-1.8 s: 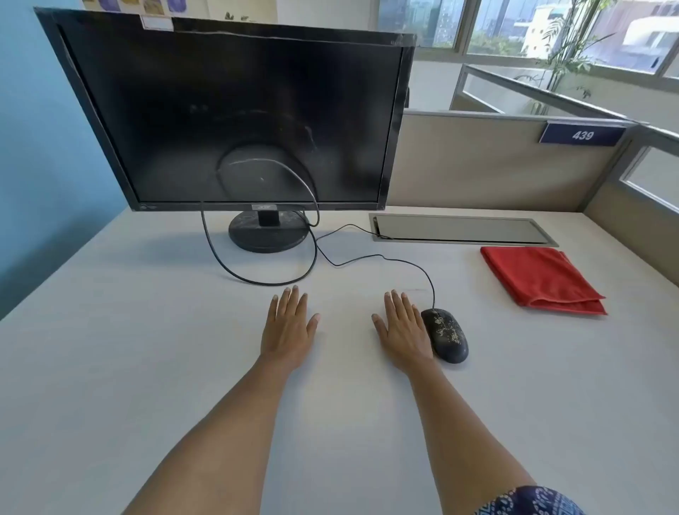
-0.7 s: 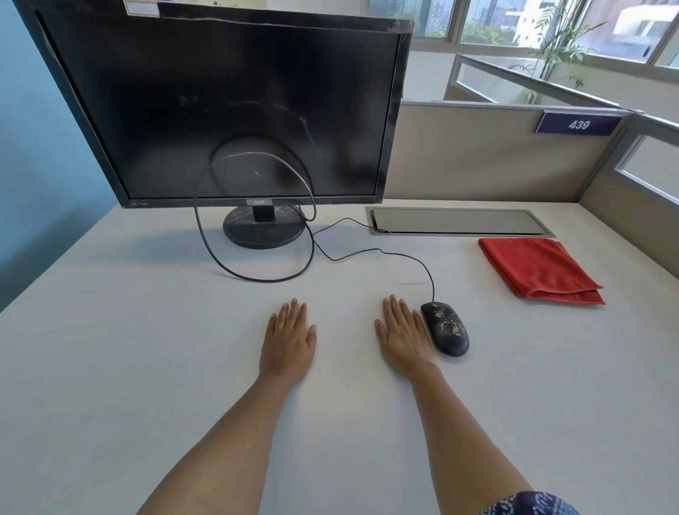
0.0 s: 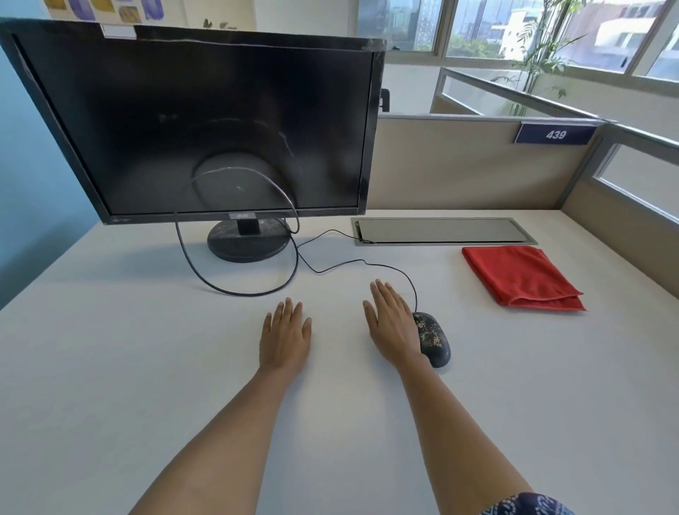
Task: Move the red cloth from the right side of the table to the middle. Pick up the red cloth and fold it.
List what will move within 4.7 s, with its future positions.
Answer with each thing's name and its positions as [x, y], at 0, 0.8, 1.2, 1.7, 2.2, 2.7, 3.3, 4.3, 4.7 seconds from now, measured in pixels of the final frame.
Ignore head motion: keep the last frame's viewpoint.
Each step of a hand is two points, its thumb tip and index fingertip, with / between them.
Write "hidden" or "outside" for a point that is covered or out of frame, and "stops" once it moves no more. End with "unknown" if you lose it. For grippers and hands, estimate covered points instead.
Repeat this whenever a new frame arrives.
red cloth: [522, 277] [522, 277] [522, 277] [516, 276] [521, 280] [521, 252] [512, 233] [520, 269] [509, 325]
left hand: [305, 317]/[296, 298] [466, 237]/[455, 227] [491, 256]/[478, 246] [482, 266]/[464, 253] [485, 268]/[473, 252] [493, 241]/[486, 206] [519, 211]/[492, 185] [458, 247]/[445, 230] [455, 348]/[416, 290]
right hand: [367, 302]/[374, 280] [518, 243]/[525, 228] [545, 256]/[551, 245] [538, 265]/[550, 256] [533, 269]/[559, 259] [529, 249]/[527, 250] [500, 230]/[495, 204] [507, 238]/[511, 216] [467, 286]/[467, 267]

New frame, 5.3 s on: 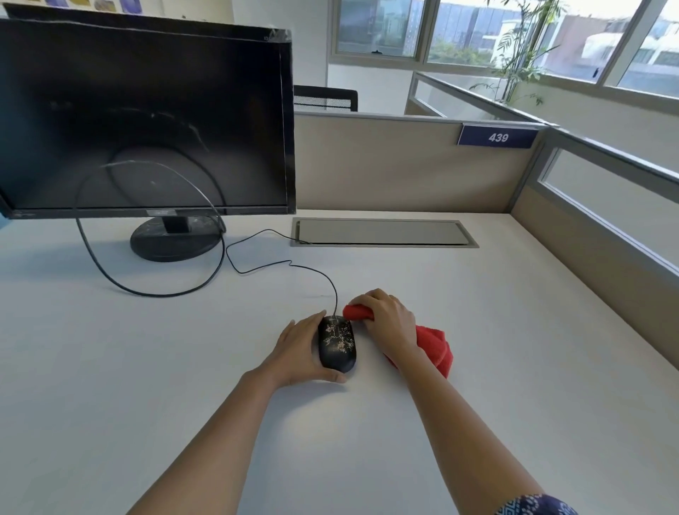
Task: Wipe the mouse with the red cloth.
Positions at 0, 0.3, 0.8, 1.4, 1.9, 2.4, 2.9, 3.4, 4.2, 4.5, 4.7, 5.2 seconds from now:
red cloth: [419, 341] [418, 341] [417, 340] [404, 350] [408, 357] [405, 362] [414, 369] [419, 375] [401, 381] [421, 385] [423, 365] [433, 372]
left hand: [347, 377]/[323, 309] [349, 376]/[324, 311] [348, 374]/[326, 314] [348, 377]/[326, 314] [347, 377]/[328, 316] [348, 377]/[327, 316] [347, 378]/[327, 316] [347, 377]/[327, 316] [348, 377]/[336, 324] [347, 378]/[330, 320] [350, 375]/[336, 334] [350, 376]/[334, 329]
right hand: [365, 315]/[349, 304] [367, 313]/[352, 301] [352, 311]/[348, 301] [366, 307]/[358, 297] [362, 332]/[350, 326] [363, 334]/[352, 327] [370, 341]/[356, 336] [372, 346]/[358, 342] [354, 329]/[341, 325] [367, 346]/[353, 345] [343, 347]/[329, 341] [357, 341]/[342, 340]

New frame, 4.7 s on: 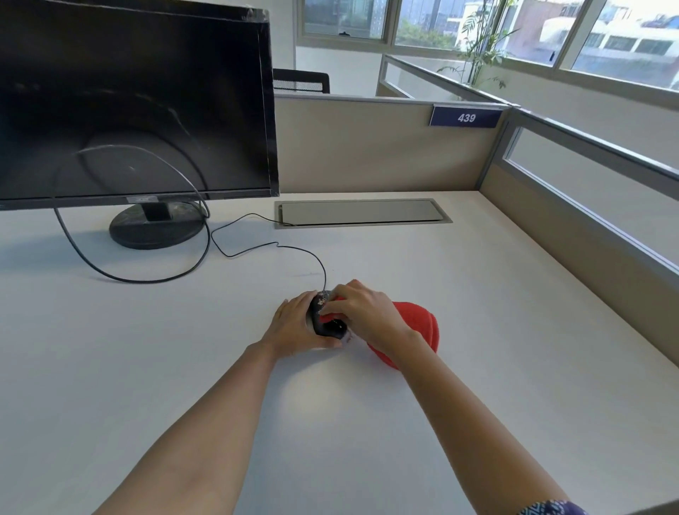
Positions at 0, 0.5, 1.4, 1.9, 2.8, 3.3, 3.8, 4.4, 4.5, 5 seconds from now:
red cloth: [410, 324] [419, 329] [406, 329] [400, 362] [394, 313] [388, 319] [390, 253] [365, 254] [359, 254] [345, 265]
left hand: [344, 339]/[328, 305] [344, 340]/[325, 301] [337, 343]/[325, 297] [337, 346]/[317, 290] [341, 341]/[317, 298] [341, 341]/[319, 294] [340, 341]/[315, 293] [345, 248]/[334, 244] [347, 228]/[360, 239] [335, 230]/[323, 220]
right hand: [336, 314]/[323, 310] [348, 308]/[335, 308] [333, 320]/[324, 317] [343, 330]/[331, 327] [341, 275]/[336, 272] [339, 292]/[331, 289] [405, 226]/[411, 210] [379, 217]/[382, 216] [373, 215]/[376, 214] [336, 248]/[344, 211]

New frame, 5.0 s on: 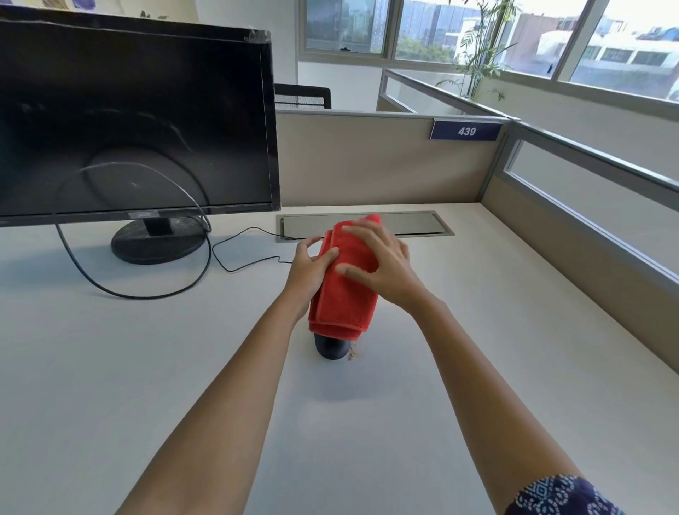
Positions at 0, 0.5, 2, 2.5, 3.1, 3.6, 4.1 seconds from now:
red cloth: [346, 281] [349, 284] [339, 302] [333, 298] [356, 273] [348, 279] [350, 303]
left hand: [336, 246]/[324, 235] [331, 237]/[322, 233] [347, 360]/[306, 291] [345, 360]/[319, 296] [334, 312]/[320, 287] [329, 276]/[333, 265] [338, 269]/[330, 250]
right hand: [337, 264]/[345, 227] [343, 280]/[353, 243] [330, 285]/[317, 276] [327, 280]/[313, 274] [357, 257]/[364, 246] [349, 269]/[361, 254] [344, 279]/[340, 264]

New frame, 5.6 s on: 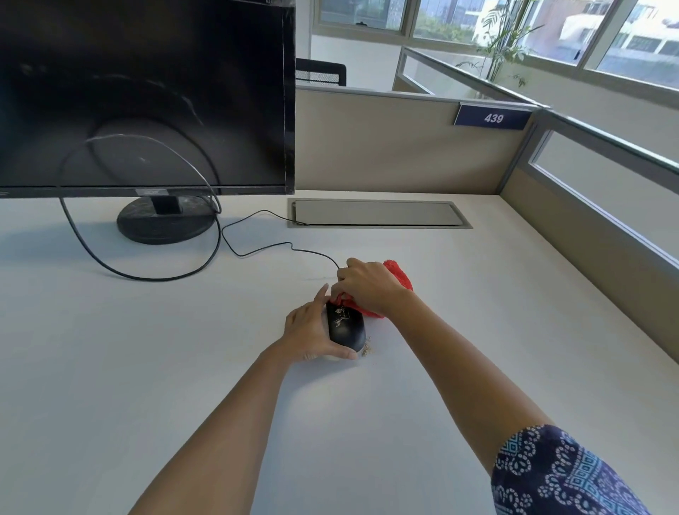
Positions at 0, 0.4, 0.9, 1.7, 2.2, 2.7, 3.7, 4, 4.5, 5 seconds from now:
red cloth: [373, 294] [382, 288] [376, 303] [386, 320] [375, 322] [379, 329] [376, 340] [401, 331] [398, 345] [382, 334]
left hand: [359, 352]/[325, 283] [359, 352]/[324, 282] [360, 351]/[326, 281] [358, 353]/[327, 283] [359, 352]/[327, 283] [359, 353]/[326, 284] [362, 354]/[325, 282] [360, 354]/[327, 285] [359, 355]/[327, 286] [333, 305]/[350, 318]
right hand: [342, 287]/[326, 288] [343, 291]/[328, 291] [342, 289]/[331, 294] [357, 300]/[343, 304] [344, 307]/[334, 313] [351, 309]/[339, 314] [345, 333]/[337, 333] [367, 315]/[357, 312] [365, 331]/[357, 327] [350, 308]/[348, 300]

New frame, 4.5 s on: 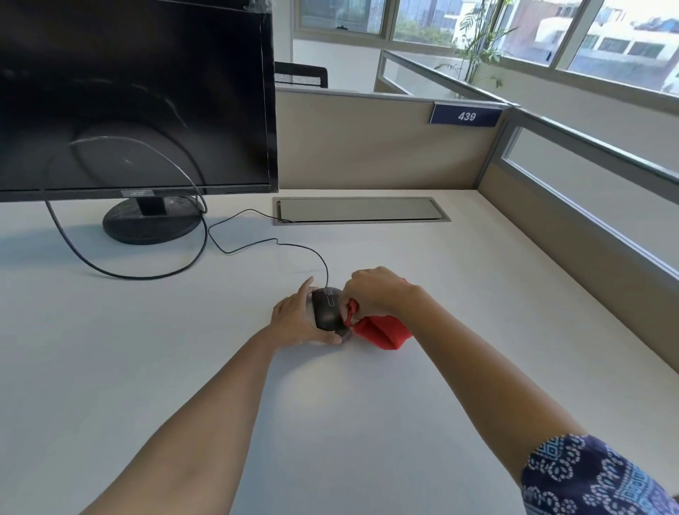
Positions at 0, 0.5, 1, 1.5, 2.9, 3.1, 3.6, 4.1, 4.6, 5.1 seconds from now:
red cloth: [380, 328] [364, 319] [364, 326] [361, 264] [346, 280] [337, 294] [350, 282] [347, 275] [347, 287] [352, 285]
left hand: [344, 340]/[312, 277] [317, 294]/[334, 306] [319, 296]/[339, 292] [324, 232]/[349, 243] [346, 335]/[328, 294] [345, 334]/[332, 298] [343, 332]/[329, 293] [343, 333]/[324, 290] stops
right hand: [349, 316]/[341, 314] [334, 295]/[332, 288] [322, 334]/[321, 322] [357, 227]/[358, 227] [327, 276]/[345, 256] [319, 295]/[323, 276] [336, 271]/[339, 259] [331, 265]/[332, 253] [330, 275]/[328, 268] [336, 273]/[337, 267]

